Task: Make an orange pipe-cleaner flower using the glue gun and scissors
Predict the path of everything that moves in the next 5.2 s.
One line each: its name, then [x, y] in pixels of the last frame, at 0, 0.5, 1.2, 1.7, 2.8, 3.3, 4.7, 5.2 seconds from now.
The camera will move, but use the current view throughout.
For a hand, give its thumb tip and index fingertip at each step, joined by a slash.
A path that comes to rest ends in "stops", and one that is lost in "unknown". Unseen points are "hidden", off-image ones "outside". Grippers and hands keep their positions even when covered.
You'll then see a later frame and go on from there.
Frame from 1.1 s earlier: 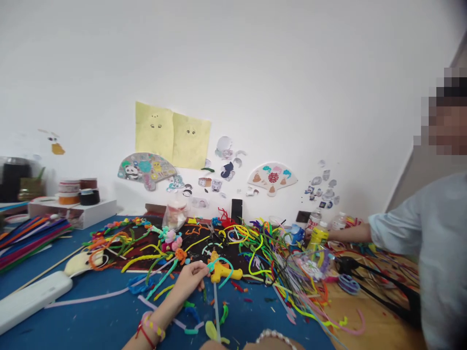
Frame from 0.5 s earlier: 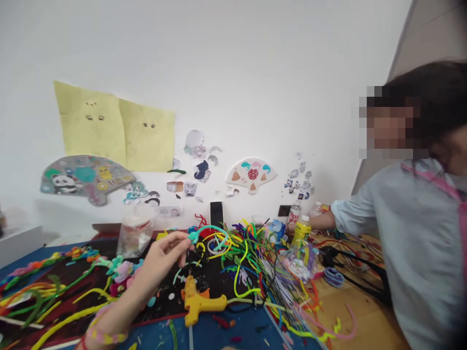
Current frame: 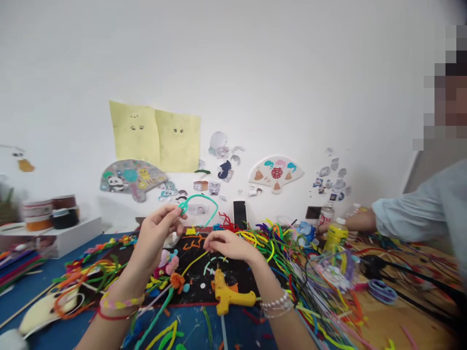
teal pipe cleaner with a coiled end: [204, 196] [216, 212] [222, 216] [222, 216] [192, 189] [202, 196] [215, 200] [217, 207]
black scissors: hidden hidden hidden [220, 233] [216, 237] [213, 244] [207, 228] [206, 227]
left hand: [185, 210]/[184, 214] [198, 217]/[196, 225] [204, 219]/[204, 228] [202, 218]/[200, 227] [174, 209]/[173, 212] [180, 214]/[181, 215] [188, 225]/[191, 222] [188, 230]/[192, 219]
right hand: [210, 249]/[206, 255] [215, 252]/[222, 253] [222, 248]/[228, 249] [226, 229]/[220, 239] [219, 294]/[203, 250] [217, 279]/[211, 262] [212, 243]/[213, 227] [210, 246]/[214, 223]

